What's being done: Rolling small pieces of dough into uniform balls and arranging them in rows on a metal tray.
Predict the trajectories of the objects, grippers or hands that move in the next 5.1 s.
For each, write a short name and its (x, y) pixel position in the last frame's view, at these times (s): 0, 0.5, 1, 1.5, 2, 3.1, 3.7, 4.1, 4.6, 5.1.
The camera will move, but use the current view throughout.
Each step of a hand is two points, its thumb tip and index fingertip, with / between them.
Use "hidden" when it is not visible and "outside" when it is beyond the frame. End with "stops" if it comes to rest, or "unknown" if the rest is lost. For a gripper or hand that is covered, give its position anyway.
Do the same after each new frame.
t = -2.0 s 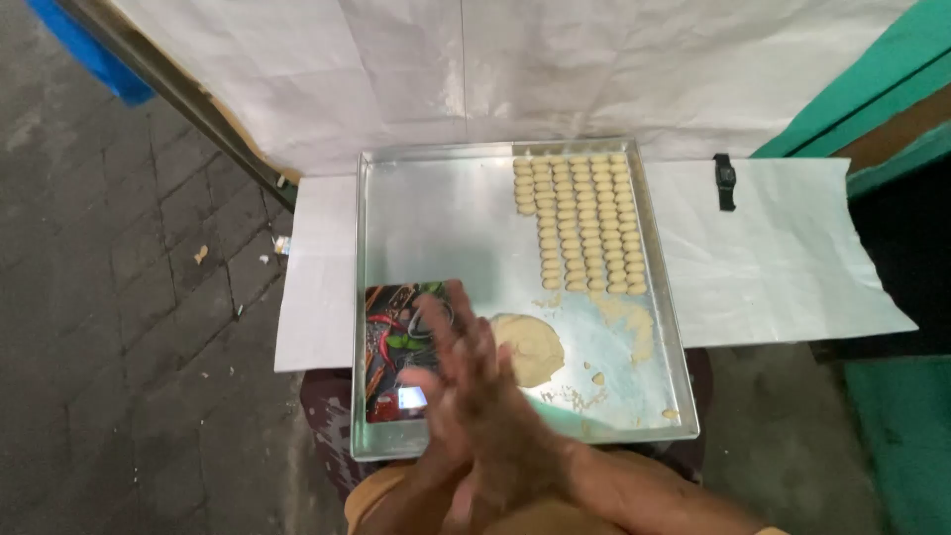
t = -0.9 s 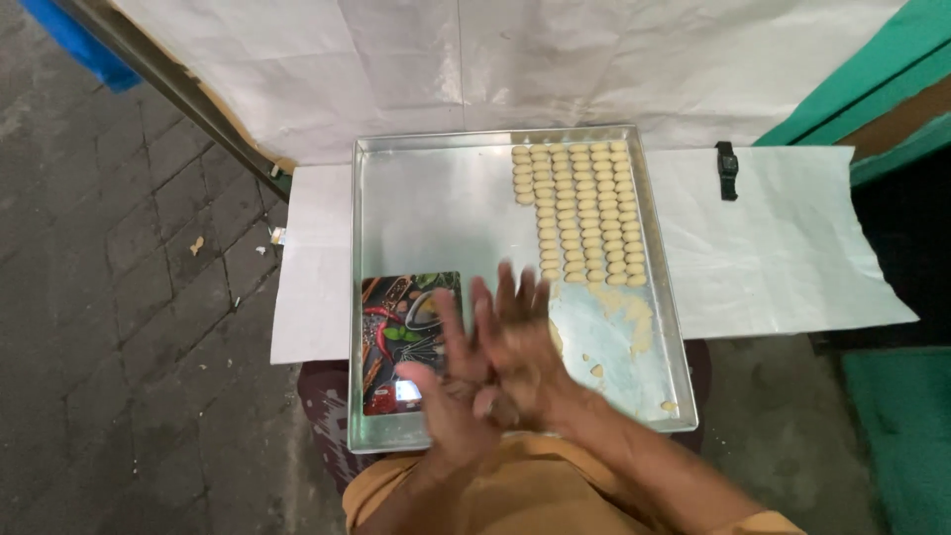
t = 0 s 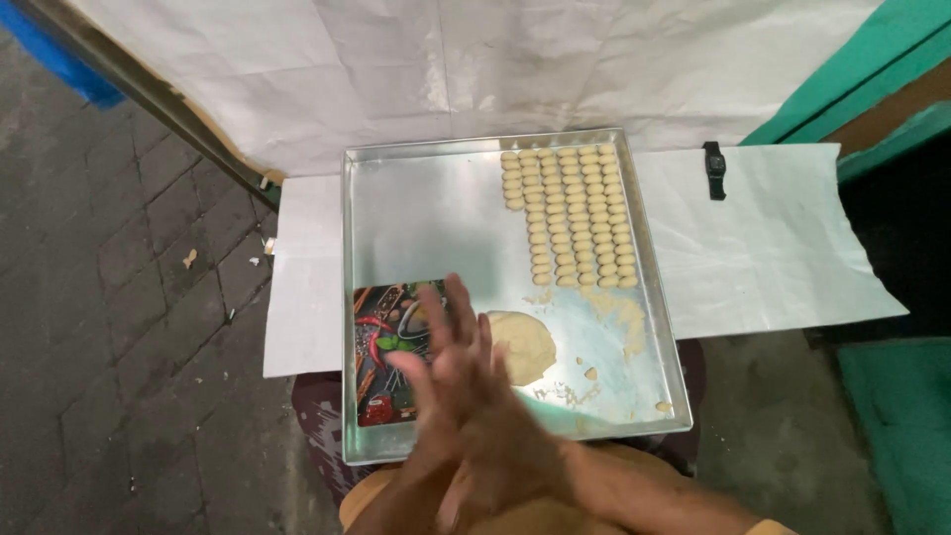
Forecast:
left hand: (424, 371)/(475, 314) (406, 527)/(397, 414) (422, 362)/(468, 303) (382, 376)/(416, 299) (392, 370)/(416, 295) (384, 346)/(426, 284) (408, 485)/(464, 412) (386, 374)/(445, 303) (403, 437)/(427, 333) (394, 381)/(434, 312)
right hand: (371, 354)/(429, 285) (446, 381)/(459, 313) (436, 357)/(466, 308) (408, 451)/(432, 338) (444, 461)/(452, 338) (442, 444)/(453, 302) (431, 417)/(430, 311) (436, 440)/(436, 331) (430, 406)/(435, 291) (443, 468)/(458, 346)

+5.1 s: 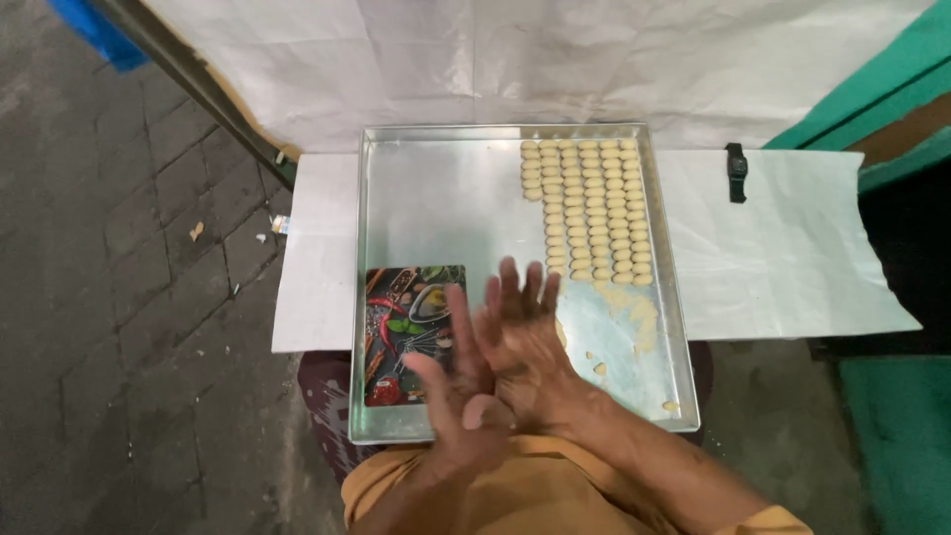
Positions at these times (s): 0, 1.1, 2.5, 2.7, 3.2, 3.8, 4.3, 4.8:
small dough piece: hidden hidden (536, 231) (536, 206) stops
small dough piece: hidden hidden hidden hidden hidden hidden (561, 339) (572, 362)
left hand: (413, 361)/(459, 295) (412, 321)/(463, 263) (364, 353)/(388, 300) (337, 375)/(359, 326) (328, 378)/(350, 326) (506, 372)/(507, 337) (549, 377)/(548, 342) (554, 380)/(554, 338)
right hand: (457, 451)/(481, 330) (459, 361)/(443, 282) (539, 238)/(535, 224) (541, 212)/(537, 200) (538, 210)/(537, 199) (551, 348)/(553, 318) (560, 344)/(558, 332) (584, 367)/(578, 354)

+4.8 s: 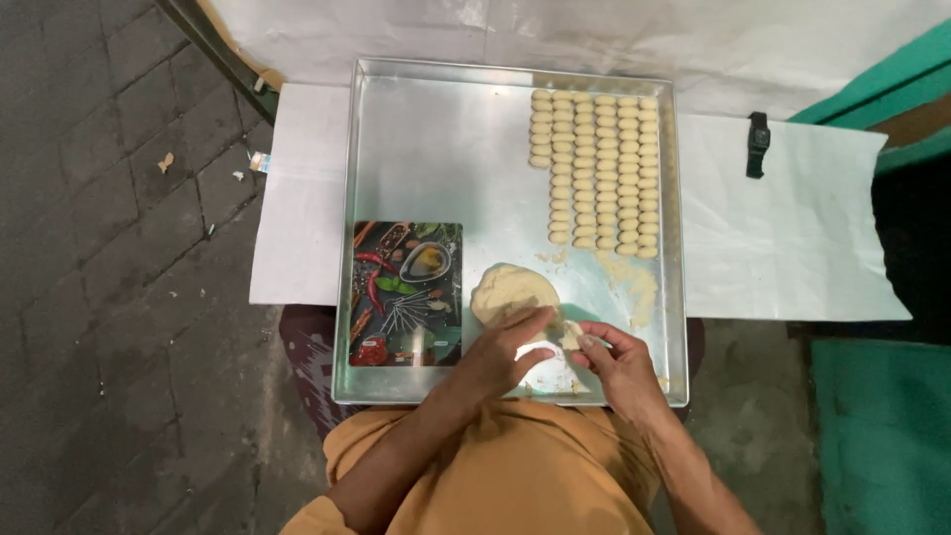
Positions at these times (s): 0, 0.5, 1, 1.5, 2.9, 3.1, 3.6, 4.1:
small dough piece: (569, 336) (504, 329) (412, 276) (409, 283) (459, 302) (497, 338) hidden hidden
left hand: (550, 354)/(553, 311) (503, 336)/(501, 313) (418, 277)/(413, 265) (374, 272)/(364, 243) (451, 317)/(448, 299) (510, 349)/(499, 326) (461, 321)/(492, 281) (437, 315)/(466, 241)
right hand: (581, 342)/(576, 328) (527, 314)/(522, 328) (561, 313)/(543, 322) (569, 307)/(557, 315) (537, 306)/(524, 316) (497, 322)/(486, 321) (482, 340)/(490, 265) (509, 483)/(474, 331)

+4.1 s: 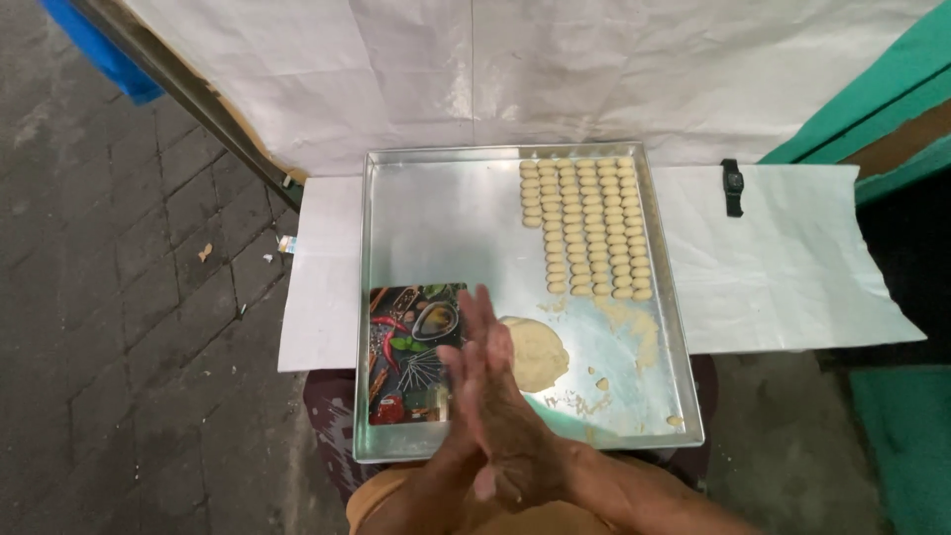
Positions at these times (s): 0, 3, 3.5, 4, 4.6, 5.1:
left hand: (433, 359)/(456, 293) (399, 372)/(447, 303) (400, 370)/(447, 307) (451, 439)/(458, 380) (405, 369)/(464, 304) (380, 407)/(407, 324)
right hand: (488, 491)/(452, 361) (449, 383)/(456, 318) (474, 436)/(477, 325) outside/(413, 425) (459, 432)/(454, 318) (432, 435)/(436, 317)

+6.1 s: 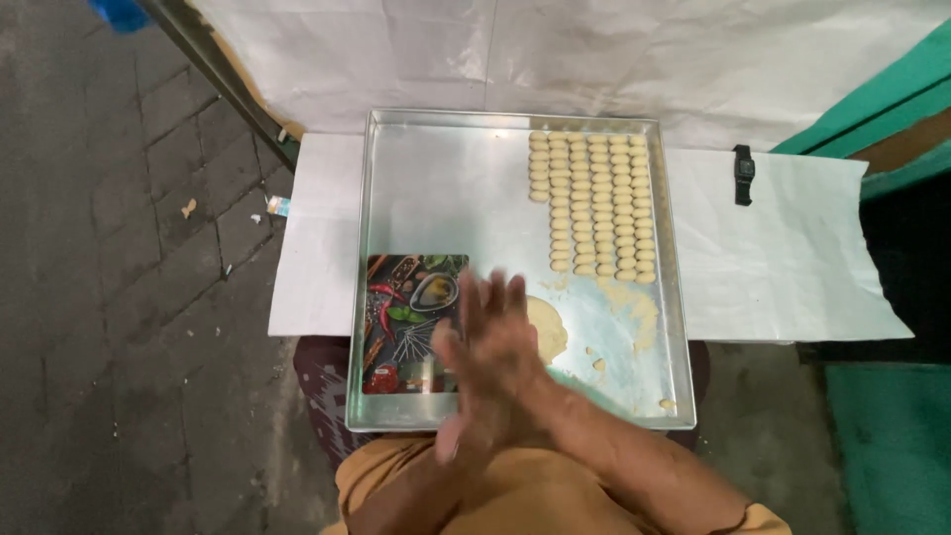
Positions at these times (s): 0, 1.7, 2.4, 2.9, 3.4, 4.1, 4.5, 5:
left hand: (391, 336)/(430, 263) (434, 382)/(477, 325) (409, 333)/(448, 264) (409, 335)/(463, 273) (421, 394)/(443, 299) (422, 360)/(453, 288) (407, 328)/(456, 271) (441, 352)/(474, 297)
right hand: (448, 445)/(442, 325) (450, 345)/(446, 275) (446, 480)/(448, 327) (423, 502)/(405, 382) (432, 429)/(419, 334) (463, 452)/(458, 335) (451, 423)/(453, 307) (490, 327)/(489, 255)

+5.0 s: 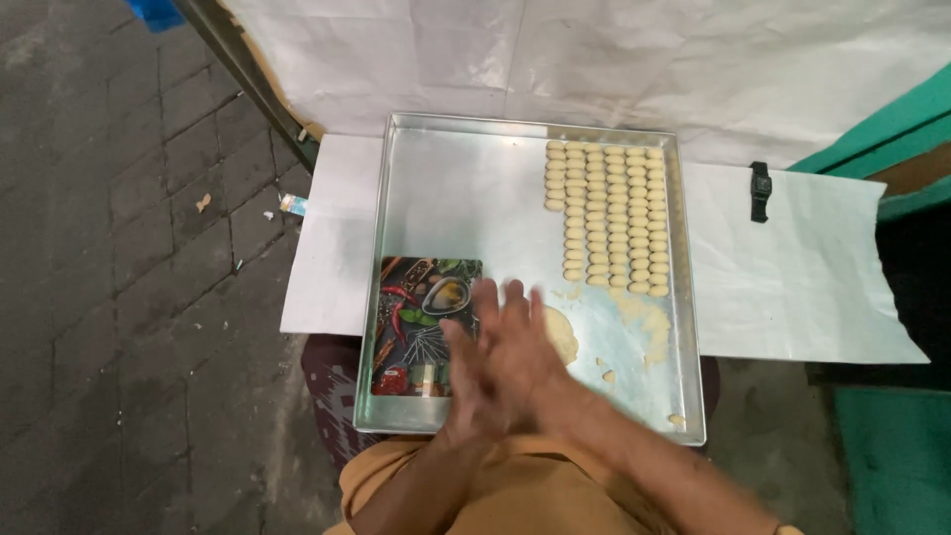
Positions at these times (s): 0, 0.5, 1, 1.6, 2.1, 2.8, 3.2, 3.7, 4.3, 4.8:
small dough piece: hidden (490, 361) (550, 239) (551, 214) stops
small dough piece: hidden hidden hidden hidden hidden (571, 363) (599, 384) (557, 362) (525, 372) (435, 298)
left hand: (454, 351)/(489, 297) (428, 303)/(474, 269) (377, 337)/(420, 291) (352, 366)/(383, 320) (489, 363)/(503, 337) (557, 374)/(567, 347) (569, 387)/(576, 350) (554, 370)/(564, 347) (515, 376)/(518, 369) (434, 298)/(431, 284)
right hand: (503, 328)/(505, 257) (491, 373)/(493, 344) (549, 248)/(548, 239) (551, 227)/(557, 210) (563, 355)/(567, 326) (572, 371)/(576, 360) (610, 388)/(612, 378) (573, 364)/(571, 360) (538, 374)/(544, 360) (572, 334)/(572, 328)

